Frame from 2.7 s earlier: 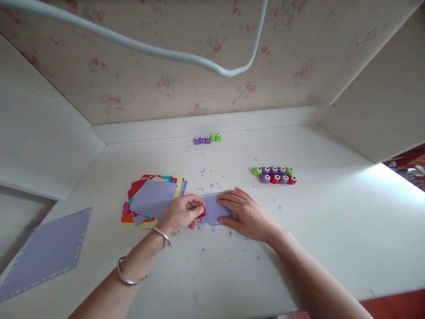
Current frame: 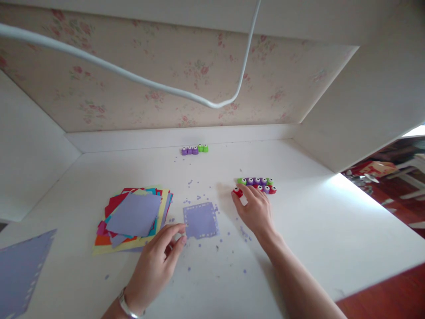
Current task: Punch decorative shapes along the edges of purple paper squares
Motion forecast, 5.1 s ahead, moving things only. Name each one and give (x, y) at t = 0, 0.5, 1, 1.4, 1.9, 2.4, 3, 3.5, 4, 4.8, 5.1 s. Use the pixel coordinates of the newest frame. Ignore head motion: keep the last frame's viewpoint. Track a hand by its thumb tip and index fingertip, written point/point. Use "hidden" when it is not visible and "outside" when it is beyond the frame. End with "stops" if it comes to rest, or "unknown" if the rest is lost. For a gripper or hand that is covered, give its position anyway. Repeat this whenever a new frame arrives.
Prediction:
purple craft punch: (185, 151) (185, 151) (185, 151) (185, 151) (184, 151) (188, 204) (181, 226) (185, 229) (186, 231) stops
small purple paper square with punched edges: (201, 220) (201, 220) (201, 220) (201, 220) (201, 220) (201, 221) (208, 209) (207, 215) (206, 217) (204, 220) (204, 221)
left hand: (184, 241)/(185, 231) (184, 239)/(185, 229) (178, 232)/(180, 224) (187, 168)/(187, 166) (190, 155)/(187, 150) (187, 206)/(187, 193) (178, 233)/(181, 222) (181, 235)/(185, 224) (183, 237)/(188, 225) (186, 239)/(190, 226) (186, 239)/(190, 226)
right hand: (235, 193)/(236, 187) (243, 188)/(245, 187) (234, 189)/(239, 182) (223, 198)/(221, 198) (221, 200)/(218, 201) (210, 224)/(209, 203) (216, 208)/(216, 210) (213, 213)/(216, 218) (213, 214)/(219, 221) (213, 218)/(219, 224) (214, 219)/(222, 225)

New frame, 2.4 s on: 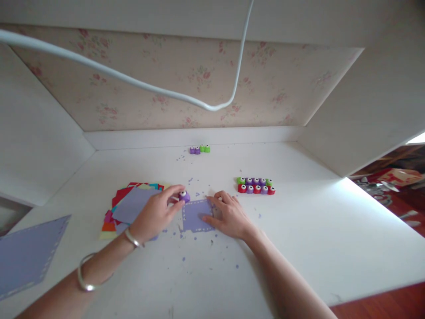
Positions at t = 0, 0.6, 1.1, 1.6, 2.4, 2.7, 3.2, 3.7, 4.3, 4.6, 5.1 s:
purple craft punch: (185, 197) (177, 217) (180, 219) (181, 221) (184, 221) stops
small purple paper square with punched edges: (199, 215) (205, 205) (204, 210) (203, 212) (201, 215) (201, 215) (202, 215) (200, 216) (197, 221) stops
left hand: (184, 199)/(186, 188) (175, 223)/(178, 214) (177, 225)/(182, 216) (179, 227)/(184, 216) (182, 229)/(186, 217) (182, 229)/(186, 218) (181, 229)/(187, 219) (183, 230)/(188, 219) (182, 230)/(188, 218) stops
right hand: (205, 217)/(206, 198) (212, 203)/(212, 206) (209, 207)/(212, 213) (208, 208)/(215, 215) (208, 211)/(214, 218) (209, 213)/(217, 219) (210, 211)/(213, 217) (208, 213)/(215, 221) (205, 226)/(199, 213) stops

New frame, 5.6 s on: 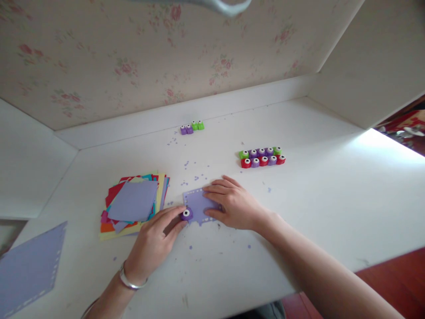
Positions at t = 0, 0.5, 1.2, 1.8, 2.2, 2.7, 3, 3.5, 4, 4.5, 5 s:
purple craft punch: (187, 214) (188, 214) (189, 214) (189, 214) (190, 215) (188, 215) (177, 216) (174, 210) (194, 217) (227, 170) (281, 170)
left hand: (184, 222)/(186, 209) (184, 223)/(186, 208) (187, 212)/(189, 208) (190, 211)/(190, 207) (192, 211)/(197, 206) (188, 212)/(193, 208) (177, 214)/(182, 210) (177, 215)/(173, 200) (194, 223)/(191, 202) (184, 219)/(184, 210) (186, 219)/(187, 216)
right hand: (207, 213)/(203, 199) (207, 213)/(203, 199) (207, 213)/(203, 199) (207, 213)/(202, 199) (207, 213)/(202, 197) (207, 213)/(201, 198) (206, 213)/(202, 198) (203, 209)/(196, 195) (198, 222)/(186, 215) (229, 172)/(226, 167) (283, 169)/(285, 169)

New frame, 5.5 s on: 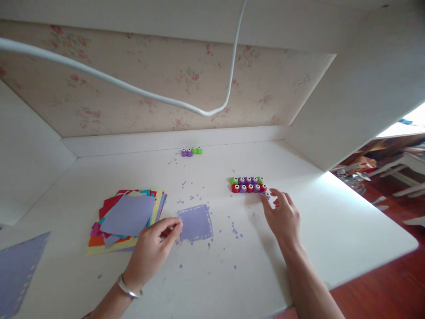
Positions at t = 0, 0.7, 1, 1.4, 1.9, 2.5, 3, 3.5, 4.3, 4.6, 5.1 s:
purple craft punch: (184, 152) (184, 152) (185, 151) (186, 160) (161, 221) (168, 227) (173, 233) (165, 226) (174, 232) stops
small purple paper square with punched edges: (195, 222) (195, 222) (195, 222) (195, 222) (195, 222) (195, 222) (195, 223) (194, 224) (195, 217) (196, 217) (197, 213)
left hand: (181, 227)/(182, 226) (192, 153)/(188, 149) (193, 154)/(190, 152) (189, 161)/(188, 160) (155, 219)/(158, 210) (163, 228)/(169, 219) (167, 233)/(173, 225) (165, 232)/(167, 218) (172, 237)/(176, 226) (174, 240)/(179, 230) (174, 239)/(178, 229)
right hand: (262, 195)/(267, 190) (235, 206)/(232, 209) (235, 206)/(231, 209) (235, 207)/(231, 209) (232, 209)/(228, 211) (205, 202)/(203, 204) (203, 206)/(201, 207) (200, 214)/(197, 213) (193, 235)/(190, 234) (203, 215)/(207, 199) (208, 207)/(207, 208)

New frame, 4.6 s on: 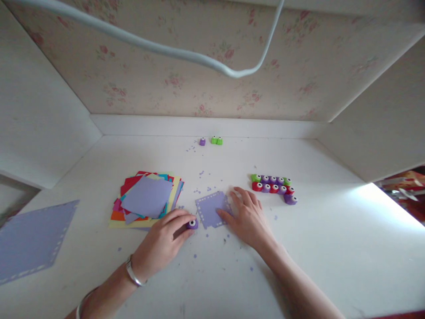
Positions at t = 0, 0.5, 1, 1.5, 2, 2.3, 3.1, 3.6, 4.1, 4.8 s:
right hand: (222, 209)/(226, 193) (228, 202)/(227, 203) (226, 202)/(227, 203) (225, 203)/(227, 204) (225, 203)/(226, 205) (225, 204)/(226, 204) (220, 208)/(221, 208) stops

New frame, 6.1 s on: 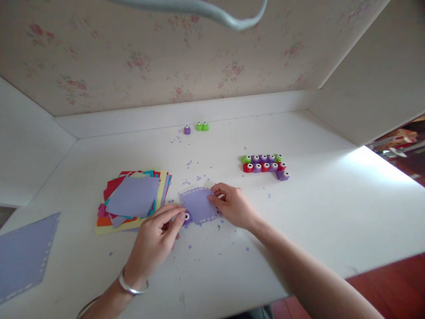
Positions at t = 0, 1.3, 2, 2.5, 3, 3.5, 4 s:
purple craft punch: (187, 217) (188, 219) (173, 216) (175, 214) (191, 216) (271, 180) (277, 178)
left hand: (184, 215)/(188, 214) (190, 214)/(189, 216) (178, 216)/(176, 207) (177, 220)/(176, 204) (183, 228)/(184, 207) (178, 226)/(181, 218) (181, 225)/(186, 221)
right hand: (212, 197)/(210, 197) (211, 197)/(209, 197) (212, 194)/(211, 194) (212, 195)/(206, 187) (194, 226)/(187, 212) (269, 181)/(272, 177) (272, 177)/(279, 172)

